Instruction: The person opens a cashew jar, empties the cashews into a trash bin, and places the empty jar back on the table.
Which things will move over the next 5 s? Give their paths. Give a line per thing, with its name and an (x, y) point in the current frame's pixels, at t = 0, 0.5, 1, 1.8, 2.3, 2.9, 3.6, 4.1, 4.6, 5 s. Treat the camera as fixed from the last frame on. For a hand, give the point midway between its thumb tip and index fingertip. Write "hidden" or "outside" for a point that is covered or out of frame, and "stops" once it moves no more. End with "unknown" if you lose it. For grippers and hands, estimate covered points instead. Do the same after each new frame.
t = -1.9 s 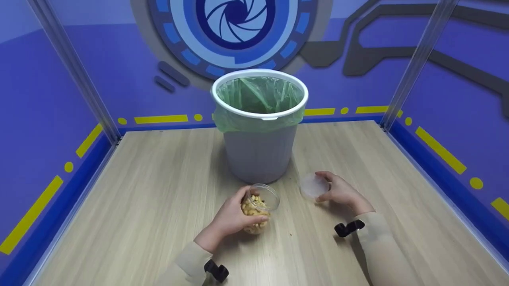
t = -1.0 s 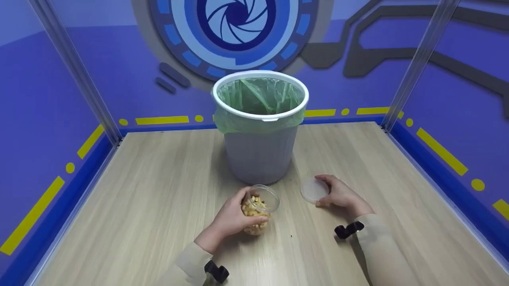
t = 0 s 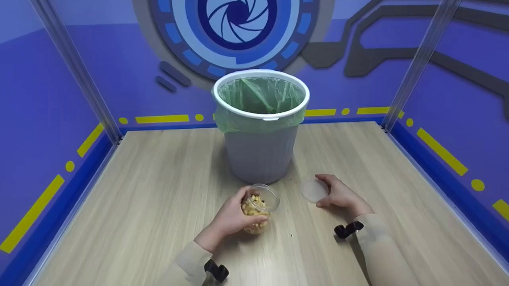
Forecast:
clear plastic jar: (259, 209) (258, 206) (251, 200) (229, 167) (223, 147) (213, 114) (215, 81) (226, 78) (229, 74) (232, 75)
bunch of cashews: (254, 214) (254, 211) (248, 204) (226, 173) (219, 153) (209, 122) (210, 90) (229, 88) (235, 90) (234, 91)
left hand: (266, 206) (264, 204) (257, 197) (236, 165) (230, 144) (220, 112) (223, 82) (233, 80) (234, 75) (237, 77)
right hand: (319, 192) (318, 186) (327, 166) (322, 117) (309, 99) stops

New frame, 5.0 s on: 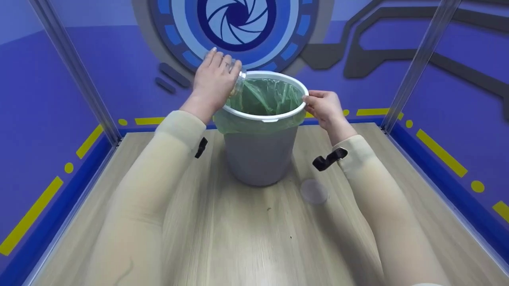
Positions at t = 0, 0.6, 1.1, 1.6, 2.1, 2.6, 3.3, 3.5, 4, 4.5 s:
clear plastic jar: (231, 76) (232, 73) (232, 71) (232, 72) (234, 76) (229, 76) (217, 77) (209, 81) (199, 97) (198, 117)
bunch of cashews: (234, 93) (245, 101) hidden hidden hidden hidden hidden hidden hidden hidden
left hand: (236, 78) (244, 82) (250, 81) (249, 82) (241, 79) (238, 81) (223, 80) (215, 83) (206, 99) (204, 115)

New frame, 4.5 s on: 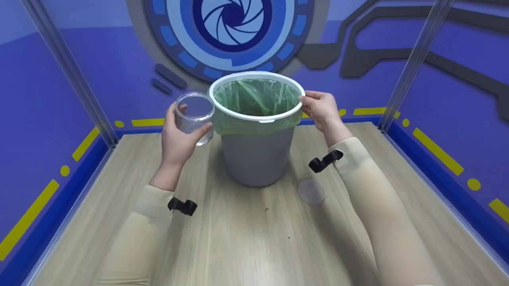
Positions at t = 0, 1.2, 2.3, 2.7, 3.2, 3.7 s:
clear plastic jar: (195, 118) (238, 176) (264, 212) (265, 218) stops
left hand: (200, 116) (241, 176) (269, 211) (269, 217) stops

